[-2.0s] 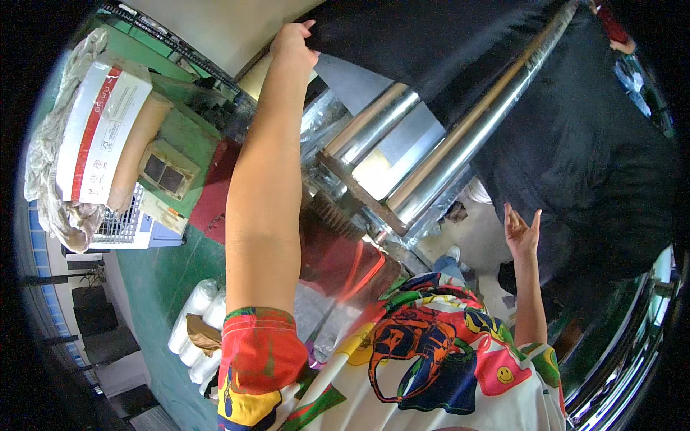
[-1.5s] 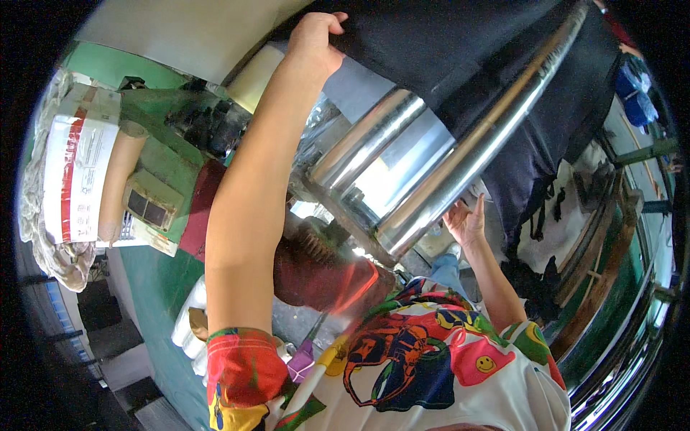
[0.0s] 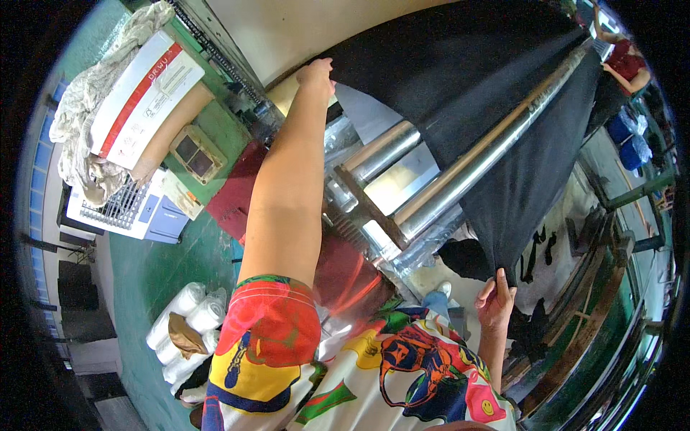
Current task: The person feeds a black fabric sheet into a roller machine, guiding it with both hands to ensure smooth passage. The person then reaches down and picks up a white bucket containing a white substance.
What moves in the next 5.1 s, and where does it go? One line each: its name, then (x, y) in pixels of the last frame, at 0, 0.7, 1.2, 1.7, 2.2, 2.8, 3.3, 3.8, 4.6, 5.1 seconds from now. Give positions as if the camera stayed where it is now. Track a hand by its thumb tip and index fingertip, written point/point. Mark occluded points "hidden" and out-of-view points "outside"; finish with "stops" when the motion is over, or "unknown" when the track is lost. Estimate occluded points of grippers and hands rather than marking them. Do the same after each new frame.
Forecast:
black fabric sheet: (485, 92) (477, 111) (472, 113) (467, 113) (458, 105) (462, 122) (469, 119) (468, 114) (514, 144) (511, 123)
left hand: (335, 63)/(332, 62) (340, 52)/(338, 53) (330, 53)/(329, 51) (344, 53)/(342, 49) (346, 59)/(349, 59) (337, 86)/(343, 58) (347, 97)/(377, 72) (345, 92)/(357, 70) (341, 67)/(340, 69) (329, 67)/(326, 53)
right hand: (505, 270)/(492, 295) (507, 260)/(496, 279) (492, 241)/(479, 267) (472, 224)/(466, 255) (453, 209)/(445, 225) (427, 200)/(425, 209) (445, 176)/(428, 161) (524, 227)/(521, 222) (569, 294)/(566, 283) (548, 287)/(544, 274)

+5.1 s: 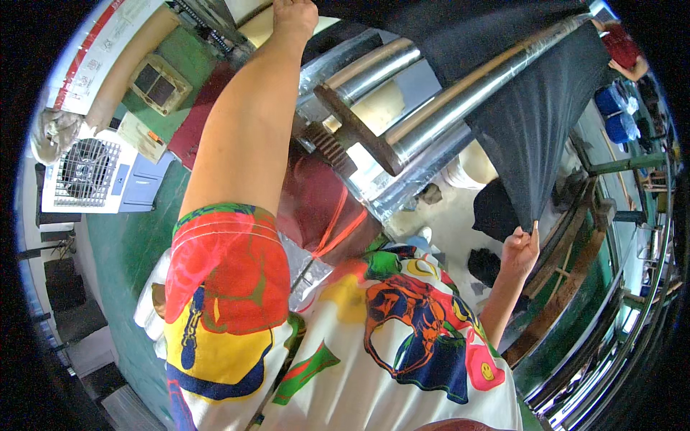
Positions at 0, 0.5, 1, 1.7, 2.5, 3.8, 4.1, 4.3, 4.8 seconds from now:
black fabric sheet: (501, 59) (482, 55) (470, 54) (470, 46) (425, 49) (461, 52) (493, 56) (495, 41) (490, 34)
left hand: (307, 3)/outside (347, 15)/(360, 1) (337, 18)/(337, 13) (390, 31)/(409, 13) (342, 13)/outside (355, 15)/outside (370, 17)/(380, 9) (373, 5)/(371, 8) (355, 16)/(356, 15)
right hand: (537, 230)/(532, 216) (525, 215)/(519, 204) (518, 201)/(513, 191) (504, 178)/(500, 170) (497, 138)/(489, 142) (506, 223)/(503, 220) (512, 217)/(510, 217) (512, 214)/(512, 215) (500, 197)/(499, 197)

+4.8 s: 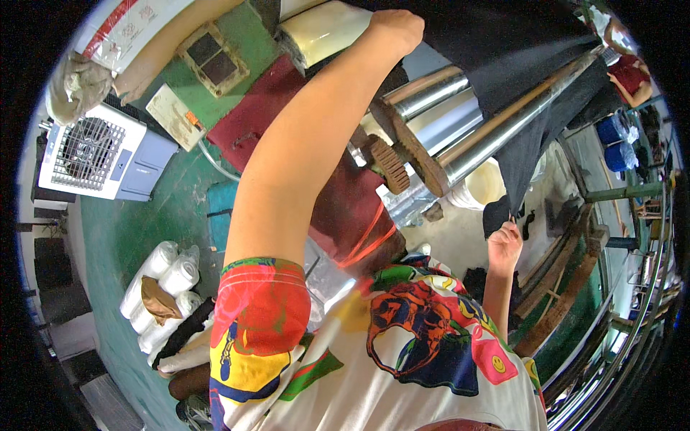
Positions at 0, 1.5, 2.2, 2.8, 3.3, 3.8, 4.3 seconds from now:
black fabric sheet: (517, 65) (466, 39) (451, 37) (439, 25) outside stops
left hand: (410, 30)/(409, 29) (390, 32)/(393, 21) (364, 22)/(372, 5) (446, 59)/(438, 54) (398, 91)/(403, 57) (347, 86)/(345, 51) (383, 96)/(371, 83)
right hand: (516, 224)/(515, 224) (469, 197)/(465, 192) (479, 248)/(478, 242) (488, 268)/(489, 263) (536, 262)/(534, 258) (541, 255)/(540, 251) (576, 201)/(572, 198)

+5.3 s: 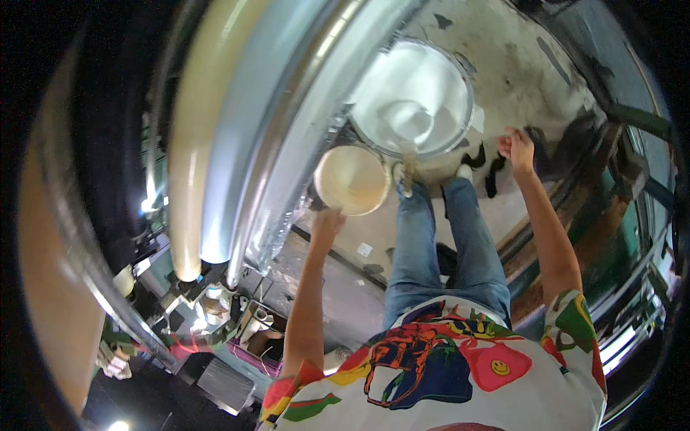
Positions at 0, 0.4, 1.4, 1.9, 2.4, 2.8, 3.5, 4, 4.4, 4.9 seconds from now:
white-coated ladle with wooden handle: (408, 123) (411, 119) (418, 110) (424, 82) (419, 80) (399, 83) (405, 92) (421, 104) (428, 79) (413, 87)
left hand: (334, 212)/(337, 211) (414, 152)/(399, 152) (414, 136)/(409, 137) (415, 109)/(409, 105) (399, 121)/(392, 113) (373, 135)/(369, 124) (379, 140)/(377, 131) (406, 122)/(401, 120) (411, 111)/(406, 107) (387, 131)/(379, 120)
right hand: (513, 132)/(506, 131) (496, 128)/(487, 132) (481, 100)/(475, 111) stops

